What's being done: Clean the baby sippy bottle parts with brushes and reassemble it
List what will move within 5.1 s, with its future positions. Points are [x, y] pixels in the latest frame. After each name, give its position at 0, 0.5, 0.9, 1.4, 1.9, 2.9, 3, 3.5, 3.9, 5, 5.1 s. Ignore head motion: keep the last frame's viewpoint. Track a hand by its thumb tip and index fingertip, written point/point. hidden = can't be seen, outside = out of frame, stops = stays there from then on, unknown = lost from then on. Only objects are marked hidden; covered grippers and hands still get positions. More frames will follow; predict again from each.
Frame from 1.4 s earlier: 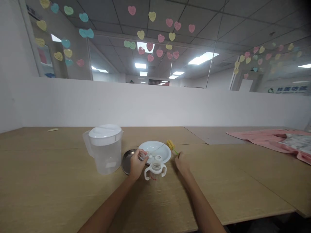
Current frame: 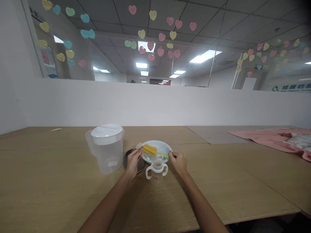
yellow sponge brush with green handle: [155, 152] [157, 151] [156, 150] [159, 147] [160, 150] [158, 150] [158, 150] [158, 150] [158, 149] [154, 153] [155, 154]
clear dome bottle cap: [151, 155] [151, 155] [151, 155] [151, 155] [151, 155] [151, 155] [151, 155] [150, 155] [149, 153] [143, 151] [144, 153]
clear straw with disc top and white weight: [139, 148] [136, 146] [143, 151] [132, 149] [132, 156] [128, 159] stops
left hand: [143, 150]/[143, 148] [138, 146]/[140, 145] [145, 150]/[146, 150] [135, 148]/[136, 148] [137, 155]/[139, 151] [150, 157]/[151, 151] [149, 157]/[152, 151] [149, 159]/[153, 156] [148, 157]/[148, 156] [146, 152]/[142, 143] [148, 155]/[144, 144]
right hand: [171, 151]/[171, 160] [173, 151]/[175, 158] [171, 150]/[173, 158] [173, 149]/[174, 157] [172, 149]/[174, 157] [172, 149]/[173, 157] [173, 149]/[173, 157] [173, 150]/[174, 157] [173, 150]/[173, 156] [167, 156]/[169, 157] [167, 156]/[170, 159]

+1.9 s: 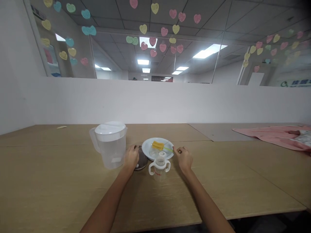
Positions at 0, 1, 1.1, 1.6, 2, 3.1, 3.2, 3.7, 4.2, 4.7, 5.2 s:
yellow sponge brush with green handle: [162, 147] [161, 146] [161, 147] [161, 146] [161, 146] [156, 149] [157, 151] [162, 142] [161, 144] [161, 150] [163, 147]
clear dome bottle cap: [153, 152] [153, 152] [153, 152] [152, 151] [151, 150] [145, 147] [147, 149] [137, 150] [138, 150] [138, 148] [137, 146]
left hand: [140, 151]/[142, 148] [152, 154]/[154, 148] [151, 153]/[154, 148] [152, 156]/[155, 152] [150, 154]/[151, 152] [149, 149]/[145, 140] [151, 152]/[147, 140] [140, 150]/[137, 145] [139, 157]/[143, 153] [142, 152]/[143, 155] [150, 152]/[151, 153]
right hand: [175, 146]/[177, 153] [175, 146]/[175, 153] [175, 146]/[176, 153] [176, 147]/[176, 153] [176, 146]/[176, 153] [170, 153]/[172, 154] [170, 153]/[172, 155] [173, 148]/[176, 152] [172, 148]/[174, 152] [173, 148]/[176, 154] [176, 146]/[177, 152]

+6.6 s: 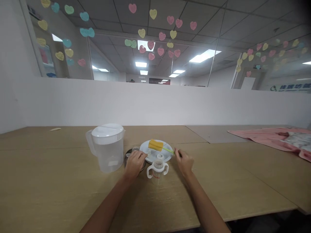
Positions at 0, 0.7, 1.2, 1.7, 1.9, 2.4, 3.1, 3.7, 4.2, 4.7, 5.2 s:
yellow sponge brush with green handle: [161, 148] [160, 149] [161, 148] [162, 145] [157, 152] [160, 146] [159, 148] [160, 149] [162, 146] [166, 149] [162, 155]
clear silicone nipple: [148, 154] [148, 155] [145, 149] [144, 148] [143, 148] [143, 148] [147, 151] [146, 150] [136, 157] hidden hidden
left hand: [145, 156]/[147, 157] [144, 156]/[146, 157] [144, 150]/[143, 150] [143, 150]/[141, 150] [143, 150]/[141, 150] [143, 150]/[142, 149] [147, 153]/[146, 149] [146, 152]/[144, 153] [135, 158]/[138, 155] [136, 155]/[139, 154] [143, 158]/[146, 156]

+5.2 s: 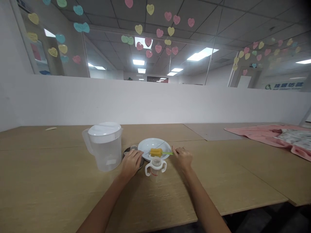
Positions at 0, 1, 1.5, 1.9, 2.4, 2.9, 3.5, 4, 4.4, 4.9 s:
yellow sponge brush with green handle: [161, 153] [158, 153] [158, 151] [160, 147] [159, 145] [156, 150] [159, 147] [161, 144] [162, 142] [165, 139]
clear sippy bottle with white handles: [155, 168] [155, 168] [155, 168] [155, 168] [155, 168] [155, 168] [155, 168] [155, 168] [162, 171] [165, 171]
white screw collar ring: [157, 157] [150, 157] [150, 155] [149, 155] [144, 152] [142, 149] [135, 151] [135, 158] [133, 160] [133, 160]
left hand: [141, 156]/[144, 154] [147, 160]/[149, 157] [147, 157]/[150, 150] [147, 159]/[149, 154] [146, 156]/[143, 148] [144, 153]/[140, 145] [135, 153]/[133, 145] [138, 155]/[136, 147] [163, 170]/[161, 160] [169, 178]/[168, 168]

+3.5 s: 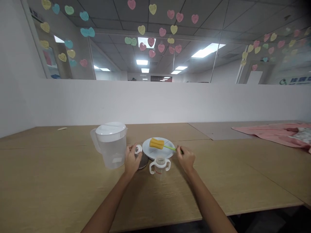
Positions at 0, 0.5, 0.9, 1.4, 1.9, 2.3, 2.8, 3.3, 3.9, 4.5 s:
yellow sponge brush with green handle: [162, 146] [164, 143] [165, 141] [169, 138] [170, 138] [172, 138] [162, 146] [162, 149] [164, 150] [176, 154]
clear sippy bottle with white handles: [160, 166] [160, 166] [166, 169] [168, 170] [169, 171] [155, 161] [143, 152] [141, 150] [146, 149] [152, 158]
white screw collar ring: [138, 150] [138, 156] [137, 158] stops
left hand: [139, 152]/[137, 144] [142, 154]/[140, 146] [166, 169]/[164, 158] [172, 176]/[171, 166] [171, 177]/[171, 161] [159, 166]/[155, 151] [148, 153]/[145, 142] [144, 153]/[147, 142] [147, 151]/[154, 145] [156, 161]/[152, 150]

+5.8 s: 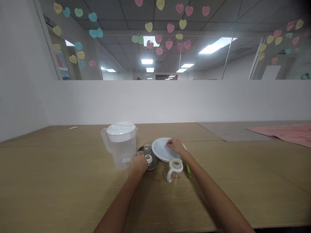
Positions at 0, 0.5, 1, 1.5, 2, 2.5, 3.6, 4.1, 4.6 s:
clear straw with disc top and white weight: [140, 154] [146, 160] [155, 145] [169, 152] [168, 153] [168, 152] [168, 153] [169, 153] [166, 153]
thin wire straw brush: [167, 146] [178, 149] [181, 148] [176, 147] [179, 148] [177, 148] [175, 150] [175, 147] [175, 150]
left hand: [143, 158]/[143, 158] [142, 158]/[144, 158] [156, 145]/[156, 143] [169, 150]/[172, 150] [167, 152]/[171, 152] [167, 153]/[170, 153] [169, 153]/[171, 157] [170, 153]/[173, 154] [169, 151]/[171, 151]
right hand: [169, 145]/[167, 146] [183, 141]/[187, 142] [183, 141]/[185, 141] [182, 142]/[181, 140] [178, 144]/[177, 142] [175, 146]/[174, 146] [170, 152]/[169, 151] [174, 149]/[171, 146] [169, 153]/[166, 153]

